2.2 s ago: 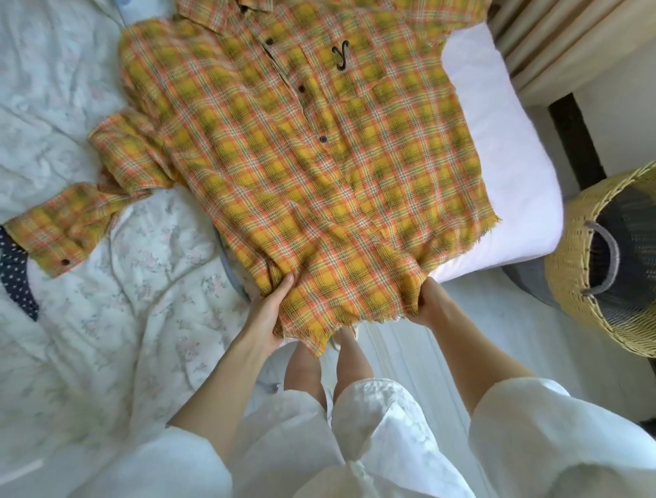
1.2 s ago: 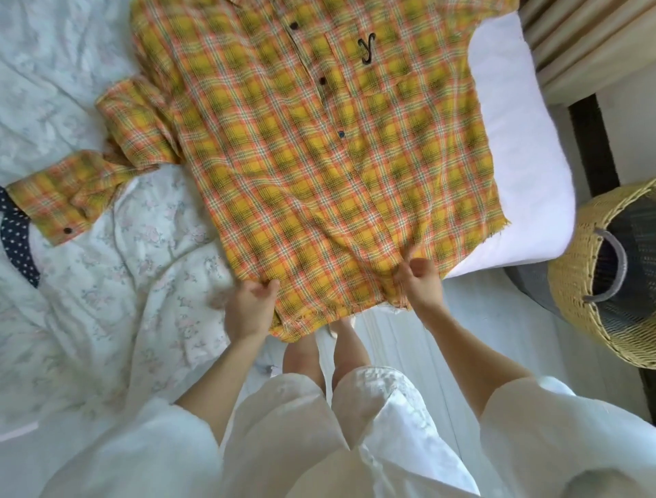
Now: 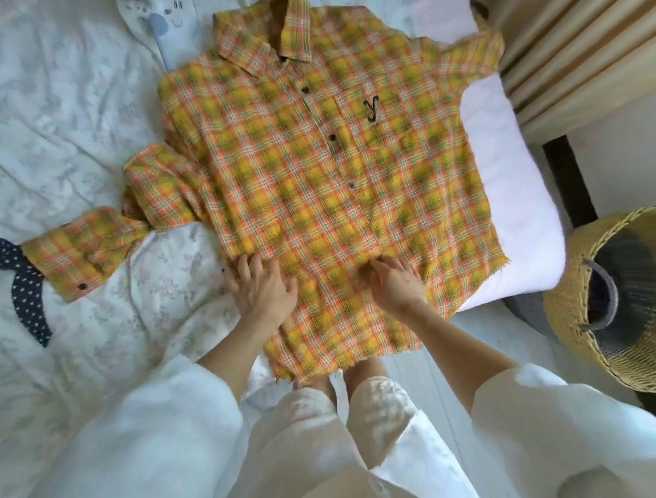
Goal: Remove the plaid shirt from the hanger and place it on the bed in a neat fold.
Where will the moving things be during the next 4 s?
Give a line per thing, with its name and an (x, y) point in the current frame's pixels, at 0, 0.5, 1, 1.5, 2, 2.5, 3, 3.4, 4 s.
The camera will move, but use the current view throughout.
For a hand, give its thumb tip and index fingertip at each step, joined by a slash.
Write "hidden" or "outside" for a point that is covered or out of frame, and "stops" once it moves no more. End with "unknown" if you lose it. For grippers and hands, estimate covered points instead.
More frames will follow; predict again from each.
yellow plaid shirt: (338, 180) (356, 179) (400, 134) (415, 97) (415, 107) (440, 100) (449, 86) (469, 33) (373, 143)
left hand: (293, 276)/(275, 258) (401, 94)/(383, 75) (460, 54)/(451, 36) (490, 10)/(494, 0) (484, 15)/(481, 14) outside outside outside (359, 62)/(369, 59)
right hand: (373, 270)/(369, 256) (478, 127)/(465, 135) (483, 71)/(475, 65) (505, 40)/(495, 43) (520, 97)/(519, 84) (576, 22)/(574, 19) (602, 26)/(600, 21) outside (471, 101)/(469, 104)

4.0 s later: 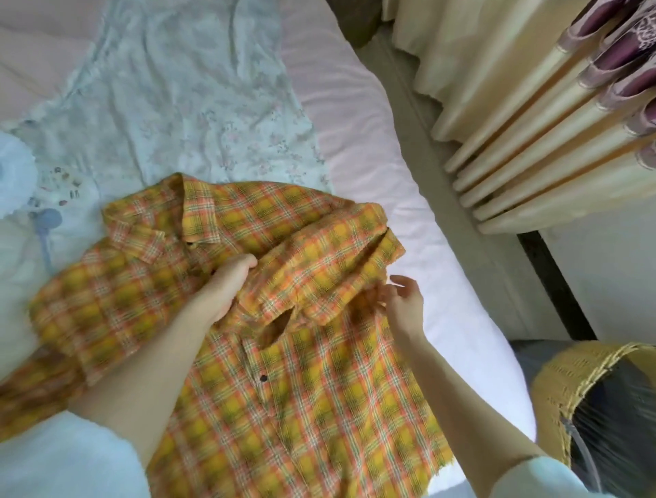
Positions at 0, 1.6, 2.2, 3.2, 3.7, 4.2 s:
yellow plaid shirt: (266, 354) (280, 331) (276, 329) (267, 344) (251, 361) (245, 392)
left hand: (252, 257)/(255, 264) (325, 228)/(328, 238) (353, 216)/(320, 216) unknown
right hand: (385, 281)/(386, 279) (377, 270)/(358, 268) (359, 284)/(356, 302) (375, 289)/(342, 295) (352, 284)/(324, 302) (276, 338)/(272, 343)

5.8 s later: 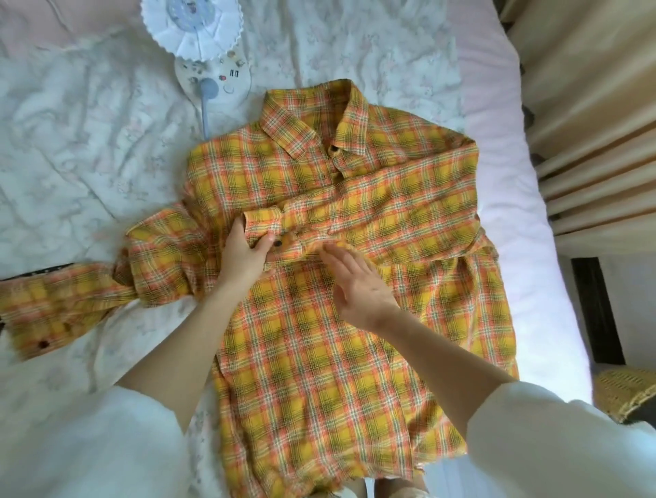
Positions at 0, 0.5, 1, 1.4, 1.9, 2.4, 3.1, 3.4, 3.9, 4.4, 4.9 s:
yellow plaid shirt: (333, 298) (347, 291) (352, 287) (356, 292) (333, 300) (261, 310) (304, 296) (314, 289) (350, 278) stops
left hand: (271, 232)/(239, 212) (283, 261)/(242, 247) (275, 263)/(260, 264) (256, 279)/(244, 279) (45, 294)/outside (5, 249)/(2, 241) (145, 247)/(160, 233) (206, 241)/(208, 208) (285, 193)/(277, 172) (247, 178)/(248, 183) (263, 174)/(265, 160)
right hand: (336, 284)/(322, 250) (318, 294)/(305, 258) (317, 291)/(303, 258) (312, 296)/(297, 264) (178, 295)/(171, 260) (118, 267)/(111, 252) (230, 203)/(218, 208) (373, 162)/(366, 157) (466, 203)/(473, 205) (362, 225)/(357, 230) (385, 222)/(377, 227)

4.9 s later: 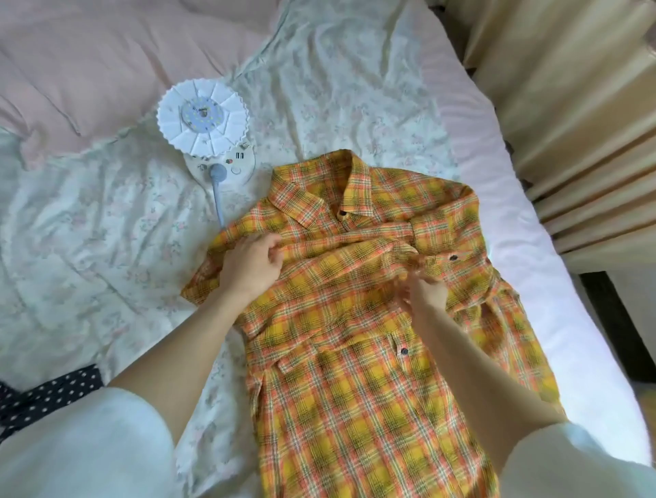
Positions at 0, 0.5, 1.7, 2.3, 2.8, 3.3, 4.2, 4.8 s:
yellow plaid shirt: (379, 339) (384, 339) (381, 348) (386, 352) (376, 346) (387, 339) (402, 335) (395, 337)
left hand: (280, 249)/(280, 234) (287, 221)/(294, 228) (226, 251)/(230, 255) (250, 255)/(238, 255) (327, 250)/(317, 243) (353, 211)/(347, 222) (382, 242)/(374, 235) (358, 313)/(359, 273)
right hand: (404, 279)/(397, 285) (400, 295)/(394, 290) (301, 371)/(296, 374) (318, 358)/(316, 366) (384, 277)/(383, 287) (457, 260)/(449, 253) (512, 240)/(523, 227) (472, 220)/(465, 207)

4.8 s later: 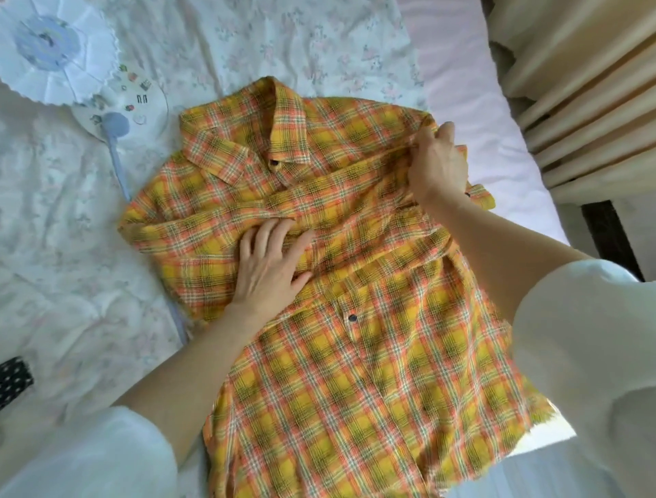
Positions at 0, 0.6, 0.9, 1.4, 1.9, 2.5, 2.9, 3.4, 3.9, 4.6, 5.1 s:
yellow plaid shirt: (343, 303) (341, 301) (338, 300) (337, 297) (334, 297) (328, 285) (323, 291) (353, 387) (370, 397) (369, 410) (361, 410)
left hand: (304, 279)/(301, 234) (317, 253)/(309, 209) (260, 252)/(240, 216) (218, 232)/(184, 210) (149, 239)/(154, 237) (214, 183)/(152, 156) (183, 164)/(169, 159) (218, 372)/(232, 346) (296, 455)/(291, 422) (326, 444)/(321, 457) (178, 347)/(194, 361)
right hand: (432, 157)/(425, 140) (372, 203)/(379, 169) (394, 203)/(401, 173) (380, 171)/(375, 140) (414, 150)/(409, 144) (348, 131)/(342, 84) (347, 106)/(347, 97) (444, 271)/(423, 243) (487, 367)/(447, 327) (419, 389)/(428, 382) (327, 330)/(301, 291)

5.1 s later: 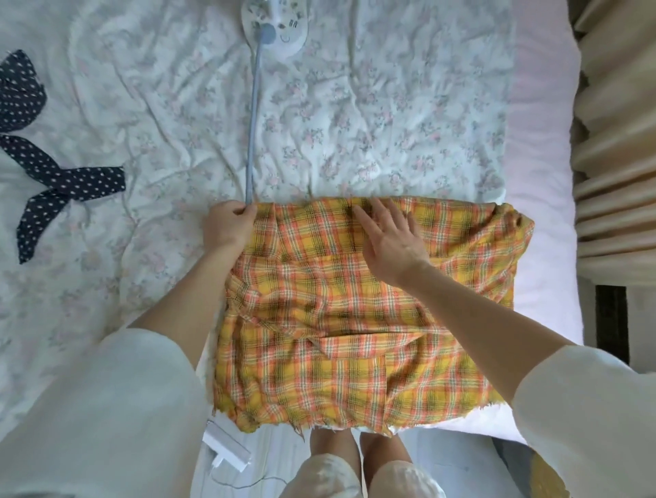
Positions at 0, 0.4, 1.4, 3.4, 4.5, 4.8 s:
yellow plaid shirt: (364, 308) (361, 304) (390, 299) (374, 296) (389, 241) (388, 238)
left hand: (252, 201)/(257, 217) (206, 199)/(215, 206) (457, 204)/(454, 191) (312, 214)/(307, 186) (292, 244)/(282, 242) (266, 187)/(256, 206)
right hand: (365, 237)/(358, 200) (362, 237)/(364, 208) (502, 218)/(503, 234) (491, 200)/(479, 193) (474, 265)/(472, 242) (366, 231)/(365, 193)

